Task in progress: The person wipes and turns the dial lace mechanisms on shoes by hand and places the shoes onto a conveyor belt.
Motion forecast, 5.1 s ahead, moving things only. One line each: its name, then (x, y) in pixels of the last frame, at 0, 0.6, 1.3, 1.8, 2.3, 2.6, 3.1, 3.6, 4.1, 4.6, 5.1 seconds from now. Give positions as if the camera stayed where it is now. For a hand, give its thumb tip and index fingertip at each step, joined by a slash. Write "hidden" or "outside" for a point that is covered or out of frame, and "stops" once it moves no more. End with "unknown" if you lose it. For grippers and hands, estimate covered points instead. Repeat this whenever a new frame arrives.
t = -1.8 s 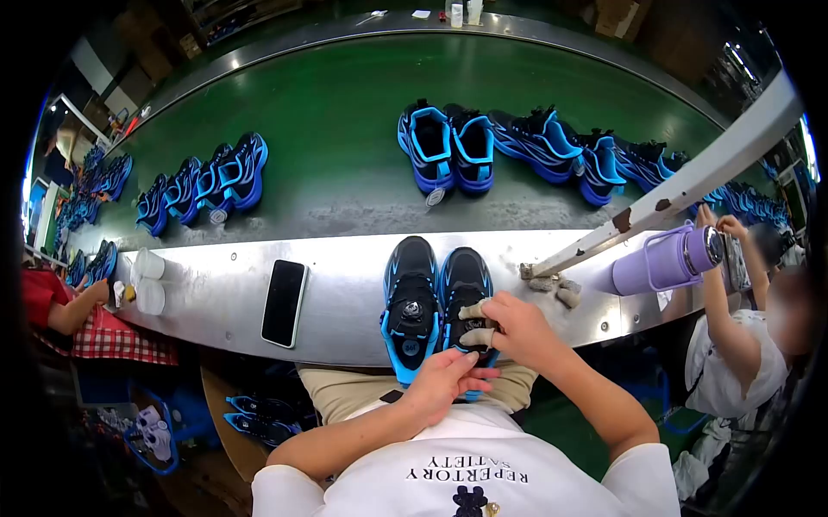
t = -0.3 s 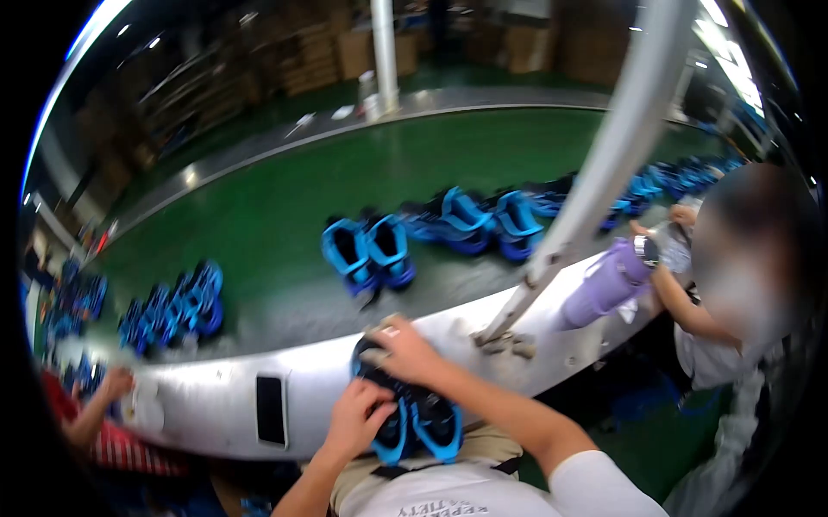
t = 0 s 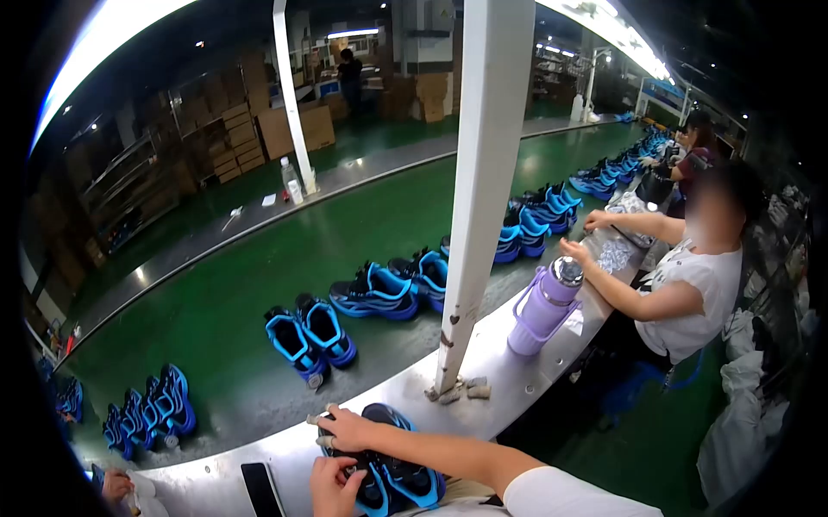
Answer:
black and blue dial-lace sneaker: (356, 472) (354, 449) (355, 445) (358, 455) (351, 467) (352, 467) (344, 454) (231, 430) (208, 391) stops
black and blue dial-lace sneaker: (406, 463) (406, 463) (406, 463) (406, 463) (406, 463) (406, 463) (406, 463) (284, 438) (233, 384) stops
black and blue dial-lace sneaker: (295, 344) (295, 344) (295, 344) (295, 344) (295, 344) (295, 344) (295, 344) (295, 344) (265, 364) (323, 375) (366, 451)
black and blue dial-lace sneaker: (327, 331) (327, 331) (327, 331) (327, 331) (327, 331) (327, 331) (327, 331) (327, 331) (297, 346) (362, 363) (410, 439)
left hand: (364, 476)/(357, 462) (369, 473)/(360, 457) (370, 471)/(367, 454) (362, 471)/(360, 453) (357, 472)/(343, 460) (358, 476)/(353, 462) (386, 509)/(381, 491) (262, 441)/(271, 456) (264, 375)/(261, 369) (347, 387)/(339, 389) (372, 505)/(360, 481)
right hand: (319, 443)/(308, 419) (328, 439)/(313, 416) (334, 436)/(318, 416) (335, 436)/(323, 420) (328, 440)/(314, 420) (330, 438)/(316, 419) (407, 414)/(396, 409) (405, 418)/(397, 410) (311, 376)/(304, 352) (366, 382)/(371, 364) (438, 468)/(422, 444)

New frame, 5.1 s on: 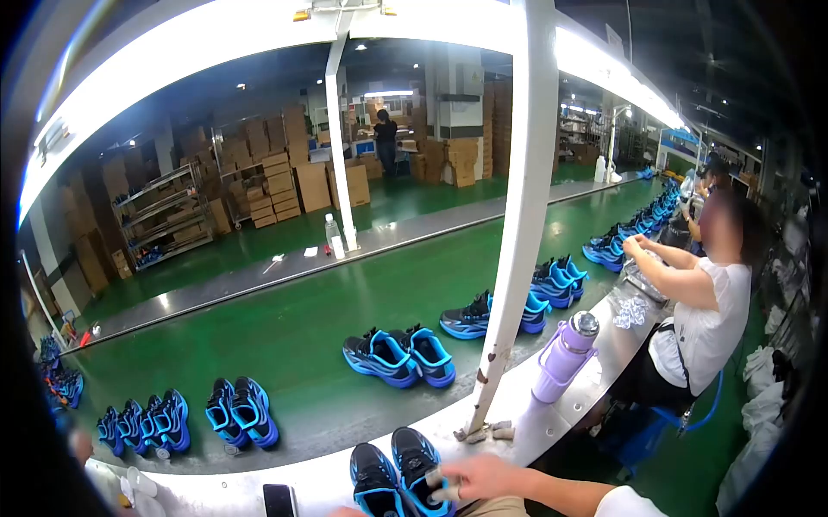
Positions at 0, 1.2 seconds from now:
left hand: outside/(365, 512) (388, 500)/(394, 479)
right hand: (444, 501)/(431, 479) (433, 487)/(416, 481)

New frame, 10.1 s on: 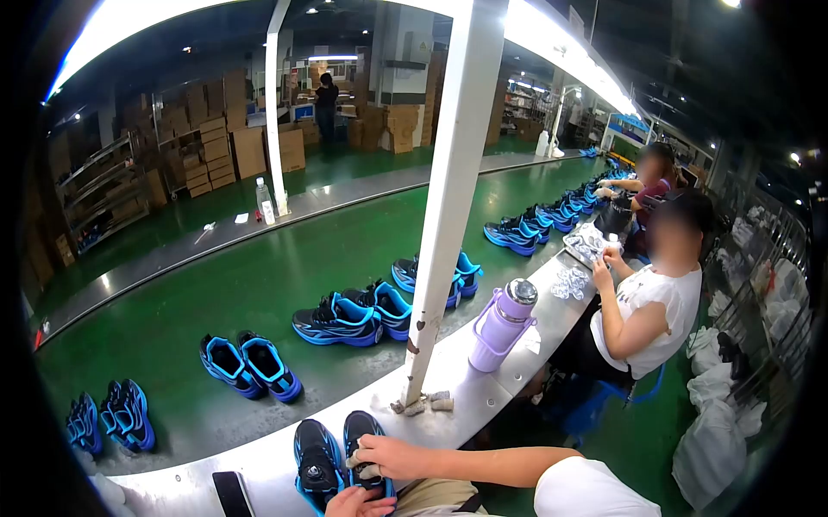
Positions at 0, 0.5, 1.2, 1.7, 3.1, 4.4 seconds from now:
black and blue dial-lace sneaker: (318, 465) (318, 465) (318, 465) (318, 465) (348, 462) (348, 453)
black and blue dial-lace sneaker: (369, 459) (370, 455) (360, 453) (360, 447) (378, 430) (378, 430)
left hand: (363, 490)/(381, 490) (370, 489)/(384, 486) (371, 481)/(381, 477) (369, 480)/(376, 480) (353, 468)/(348, 452) (357, 460)/(351, 446)
right hand: (368, 476)/(351, 466) (374, 466)/(356, 462) (387, 445)/(374, 437) (384, 457)/(364, 432) (315, 442)/(303, 423) (329, 438)/(314, 420)

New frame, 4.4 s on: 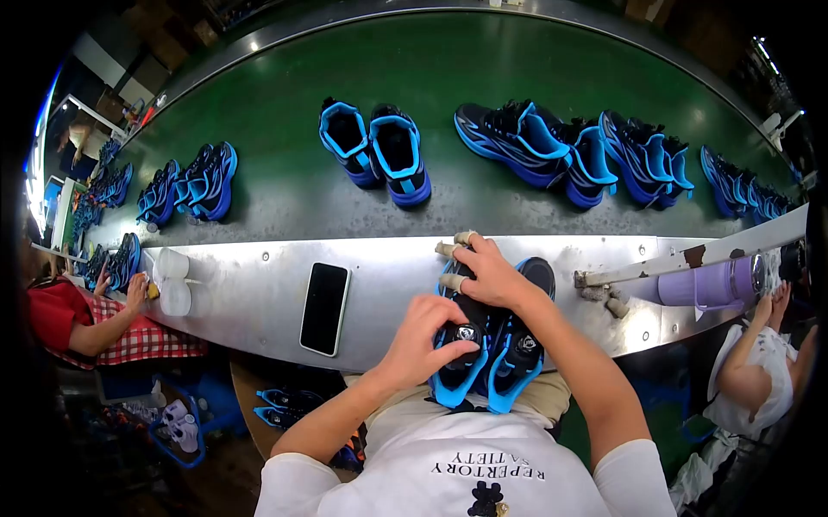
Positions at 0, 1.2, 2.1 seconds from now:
black and blue dial-lace sneaker: (463, 330) (485, 333) (503, 342)
left hand: (467, 345)/(473, 322) (493, 347)/(481, 325) (477, 371)/(480, 364)
right hand: (448, 283)/(442, 250) (496, 358)/(493, 318) (515, 357)/(499, 326)

